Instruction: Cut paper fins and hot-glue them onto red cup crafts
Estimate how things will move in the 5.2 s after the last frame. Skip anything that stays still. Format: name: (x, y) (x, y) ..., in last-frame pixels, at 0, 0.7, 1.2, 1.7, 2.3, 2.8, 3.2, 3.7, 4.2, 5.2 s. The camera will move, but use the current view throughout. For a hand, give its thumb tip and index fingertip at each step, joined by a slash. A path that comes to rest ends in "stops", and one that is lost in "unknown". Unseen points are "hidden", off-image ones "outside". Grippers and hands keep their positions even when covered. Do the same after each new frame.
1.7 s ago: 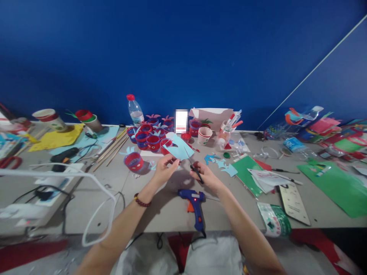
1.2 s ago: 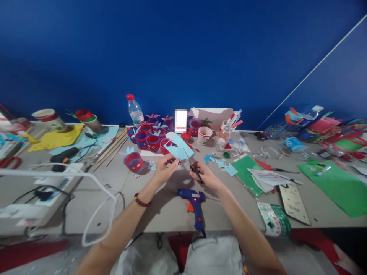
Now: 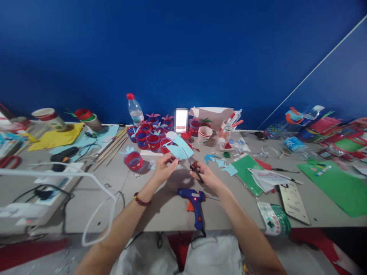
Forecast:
light blue paper sheet: (180, 148) (181, 148) (183, 149) (183, 150) (185, 151) (185, 151) (186, 152) stops

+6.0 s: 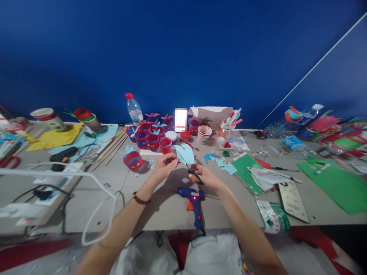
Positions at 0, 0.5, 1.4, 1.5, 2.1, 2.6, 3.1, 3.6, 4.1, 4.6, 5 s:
light blue paper sheet: (185, 153) (182, 150) (180, 150) (180, 150) (178, 150) (177, 152) (173, 155) (173, 155) (174, 153) stops

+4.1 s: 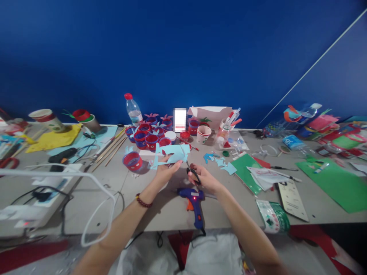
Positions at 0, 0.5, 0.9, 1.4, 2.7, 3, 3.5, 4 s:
light blue paper sheet: (173, 154) (175, 152) (175, 152) (177, 150) stops
left hand: (181, 161)/(178, 162) (181, 160)/(179, 159) (181, 161)/(179, 159) (180, 160)/(178, 155) (180, 161)/(177, 158) (180, 161)/(177, 159) (178, 159)/(177, 158) (172, 153)/(171, 154)

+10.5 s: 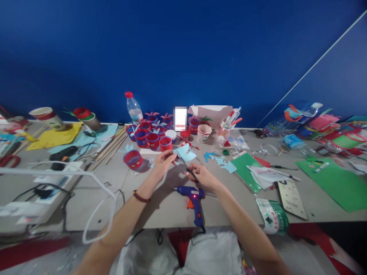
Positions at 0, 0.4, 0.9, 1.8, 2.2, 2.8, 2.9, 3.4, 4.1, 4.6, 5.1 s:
light blue paper sheet: (186, 154) (185, 153) (186, 153) (186, 154) (182, 150) (183, 152) (182, 152) (185, 154) (183, 154) (180, 149) (180, 149)

